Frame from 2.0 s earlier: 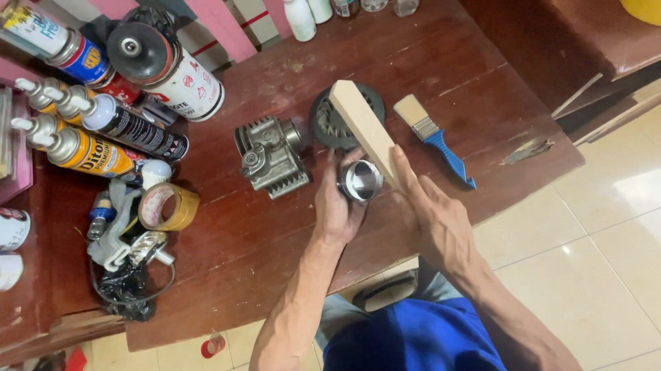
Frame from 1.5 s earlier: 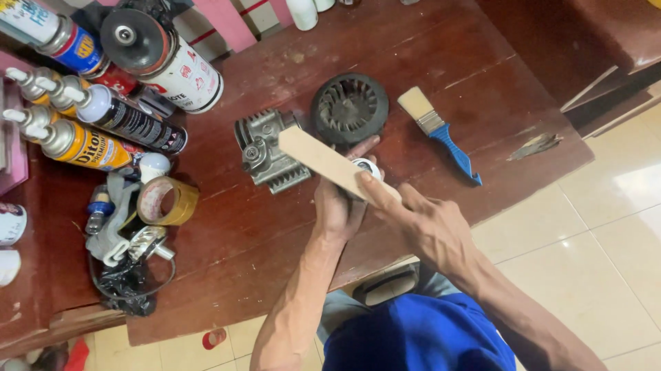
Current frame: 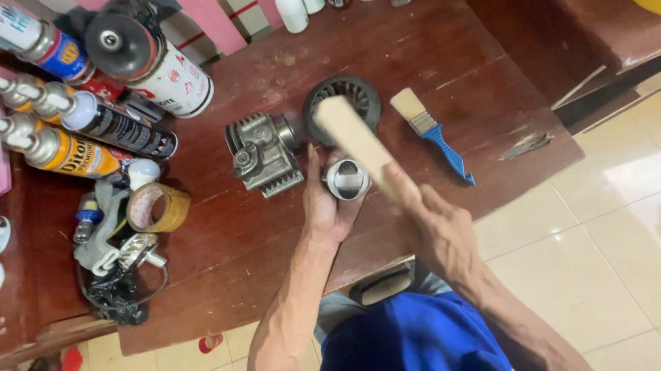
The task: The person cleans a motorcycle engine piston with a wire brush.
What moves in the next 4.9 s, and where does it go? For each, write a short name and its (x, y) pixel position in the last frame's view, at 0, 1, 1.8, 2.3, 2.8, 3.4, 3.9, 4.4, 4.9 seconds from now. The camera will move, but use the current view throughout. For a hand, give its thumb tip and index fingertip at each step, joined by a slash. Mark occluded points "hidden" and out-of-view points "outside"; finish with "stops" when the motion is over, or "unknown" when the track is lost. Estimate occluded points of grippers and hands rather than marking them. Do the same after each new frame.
wooden-handled wire brush: (364, 147) (357, 122) (340, 129) (333, 128) (324, 138) (346, 142) (361, 116) (378, 111) (386, 109)
left hand: (310, 150)/(336, 152) (330, 157)/(351, 149) (357, 175)/(333, 151) (354, 188)/(325, 152) (326, 162)/(331, 135) (318, 177)/(338, 149) (328, 162)/(349, 139) (332, 161)/(356, 136) (326, 158)/(348, 134)
right hand: (398, 213)/(395, 167) (378, 182)/(380, 133) (366, 205)/(371, 148) (363, 204)/(367, 148) (354, 207)/(353, 157) (377, 205)/(378, 160) (388, 179)/(391, 135) (405, 167)/(402, 123) (411, 174)/(412, 128)

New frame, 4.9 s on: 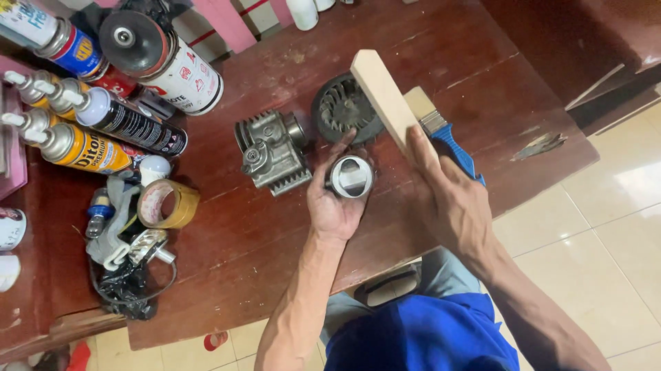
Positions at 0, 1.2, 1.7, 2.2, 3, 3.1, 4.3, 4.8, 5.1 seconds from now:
silver metal piston: (350, 177) (354, 163) (354, 163) (343, 168) (357, 163) (354, 165) (354, 187) (354, 181) (346, 190)
wooden-handled wire brush: (391, 107) (431, 133) (336, 165) (373, 147) (428, 142) (426, 142) (344, 165) (363, 151) (346, 177)
left hand: (330, 157)/(352, 133) (328, 151)/(348, 133) (314, 151)/(348, 140) (314, 148)/(337, 140) (322, 146)/(352, 137) (320, 145)/(356, 138) (334, 167)/(356, 154) (327, 172)/(346, 161) (328, 174)/(352, 163)
right hand: (416, 173)/(417, 127) (438, 195)/(451, 160) (374, 211)/(380, 160) (401, 200)/(415, 154) (436, 198)/(446, 160) (435, 198)/(445, 159) (370, 209)/(366, 162) (391, 197)/(392, 153) (383, 212)/(375, 172)

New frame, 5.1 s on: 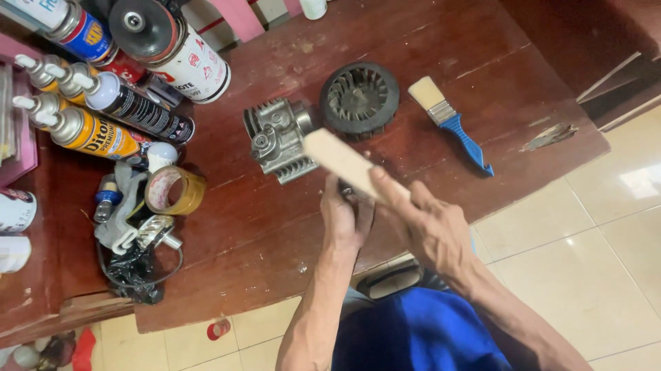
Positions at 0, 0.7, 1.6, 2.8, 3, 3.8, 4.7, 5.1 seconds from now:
silver metal piston: (353, 185) (361, 166) (365, 155) (358, 166) (348, 163) (363, 167) (350, 164) (360, 168)
wooden-handled wire brush: (354, 171) (432, 120) (434, 136) (353, 123) (402, 94) (359, 130) (418, 148) (365, 145)
left hand: (335, 169)/(360, 158) (331, 161)/(348, 147) (343, 136)/(372, 135) (334, 150)/(356, 139) (319, 146)/(350, 141) (339, 151)/(356, 144) (319, 148)/(348, 143) (330, 152)/(363, 155)
right hand: (390, 208)/(384, 167) (443, 174)/(455, 124) (437, 186)/(447, 142) (377, 180)/(374, 136) (410, 158)/(419, 118) (382, 187)/(377, 142) (426, 218)/(440, 165) (385, 207)/(384, 158)

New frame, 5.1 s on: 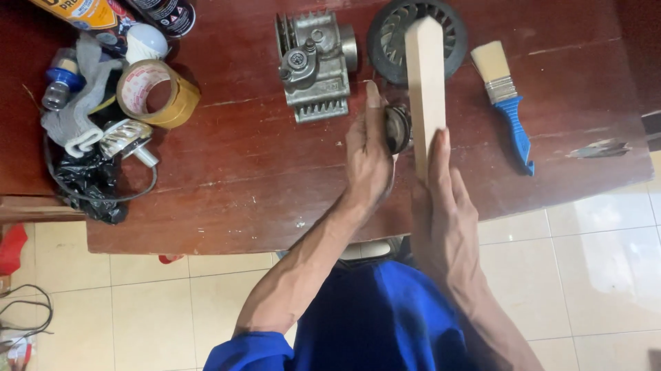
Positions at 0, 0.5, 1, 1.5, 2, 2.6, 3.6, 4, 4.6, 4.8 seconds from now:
silver metal piston: (398, 129) (385, 121) (383, 127) (387, 127) (397, 123) (388, 140) (390, 146) (417, 147) (396, 137) (397, 139)
wooden-handled wire brush: (428, 103) (424, 175) (421, 173) (414, 71) (473, 176) (411, 129) (425, 170) (386, 101) (470, 167) (463, 163)
left hand: (371, 99)/(404, 114) (358, 95)/(394, 96) (357, 97)/(391, 91) (360, 99)/(392, 84) (368, 93)/(398, 74) (373, 112)/(393, 107) (372, 116)/(386, 93) (382, 126)/(409, 118) (367, 118)/(393, 96) (364, 129)/(382, 116)
right hand: (424, 184)/(450, 127) (428, 246)/(446, 192) (424, 249)/(448, 201) (411, 175)/(446, 114) (459, 257)/(495, 211) (423, 212)/(440, 168) (442, 242)/(461, 204) (428, 197)/(427, 147) (476, 231)/(498, 195) (473, 229)/(504, 197)

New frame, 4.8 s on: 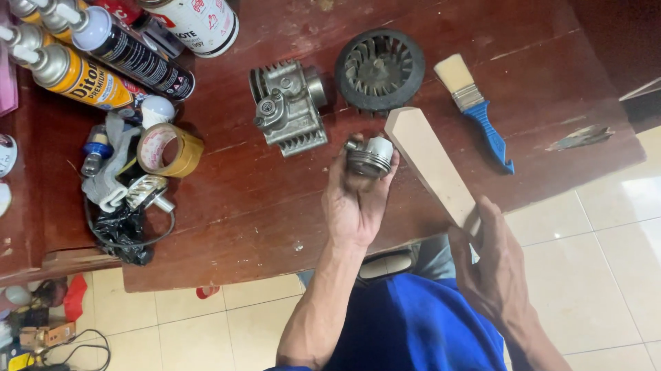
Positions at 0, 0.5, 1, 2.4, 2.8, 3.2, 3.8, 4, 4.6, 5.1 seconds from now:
silver metal piston: (369, 158) (386, 162) (360, 164) (370, 179) (381, 174) (359, 172) (357, 172) (368, 175) stops
wooden-handled wire brush: (435, 170) (325, 180) (450, 169) (352, 214) (377, 202) (443, 189) (432, 191) (336, 211) (347, 205) (369, 202)
left hand: (337, 154)/(351, 140) (351, 167)/(367, 141) (324, 163)/(340, 151) (336, 176)/(349, 162) (343, 176)/(364, 163) (323, 174)/(336, 158) (330, 168)/(342, 148) (336, 170)/(351, 153) (338, 168)/(354, 155) (341, 173)/(350, 155)
right hand: (454, 230)/(479, 196) (367, 209)/(393, 169) (473, 205)/(492, 170) (362, 232)/(400, 187) (401, 216)/(435, 191) (453, 209)/(479, 193) (443, 213)/(472, 189) (356, 230)/(397, 177) (366, 224)/(406, 175) (389, 223)/(427, 183)

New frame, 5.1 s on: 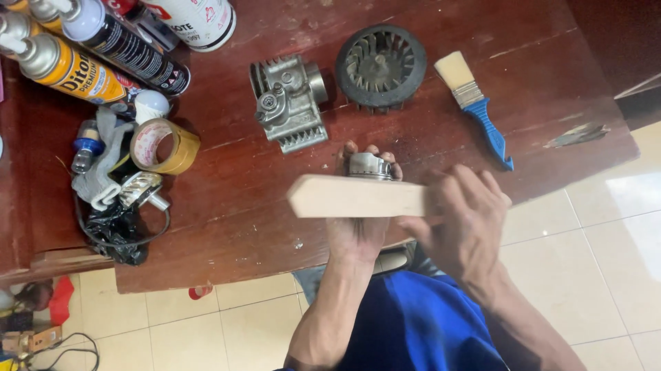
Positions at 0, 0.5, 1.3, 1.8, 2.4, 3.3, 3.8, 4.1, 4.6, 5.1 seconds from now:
silver metal piston: (370, 168) (357, 171) (365, 170) (356, 173) (357, 171) (371, 173) (356, 165) (365, 161) (373, 175) hidden
wooden-handled wire brush: (370, 197) (462, 191) (442, 185) (419, 187) (431, 183) (369, 193) (479, 163) (455, 155) (456, 159) (405, 184)
left hand: (342, 167)/(351, 148) (330, 162)/(342, 155) (340, 157)/(357, 152) (333, 161)/(342, 148) (330, 161)/(339, 156) (336, 163)/(347, 157) (330, 159)/(340, 153) (339, 157)/(355, 147) (345, 170)/(372, 152) (345, 173)/(369, 160)
right hand: (390, 218)/(429, 179) (472, 208)/(499, 194) (450, 209)/(485, 186) (436, 212)/(464, 186) (449, 210)/(478, 187) (388, 213)/(422, 184) (503, 198)/(518, 186) (477, 201)/(492, 173) (484, 193)/(490, 168) (437, 208)/(456, 182)

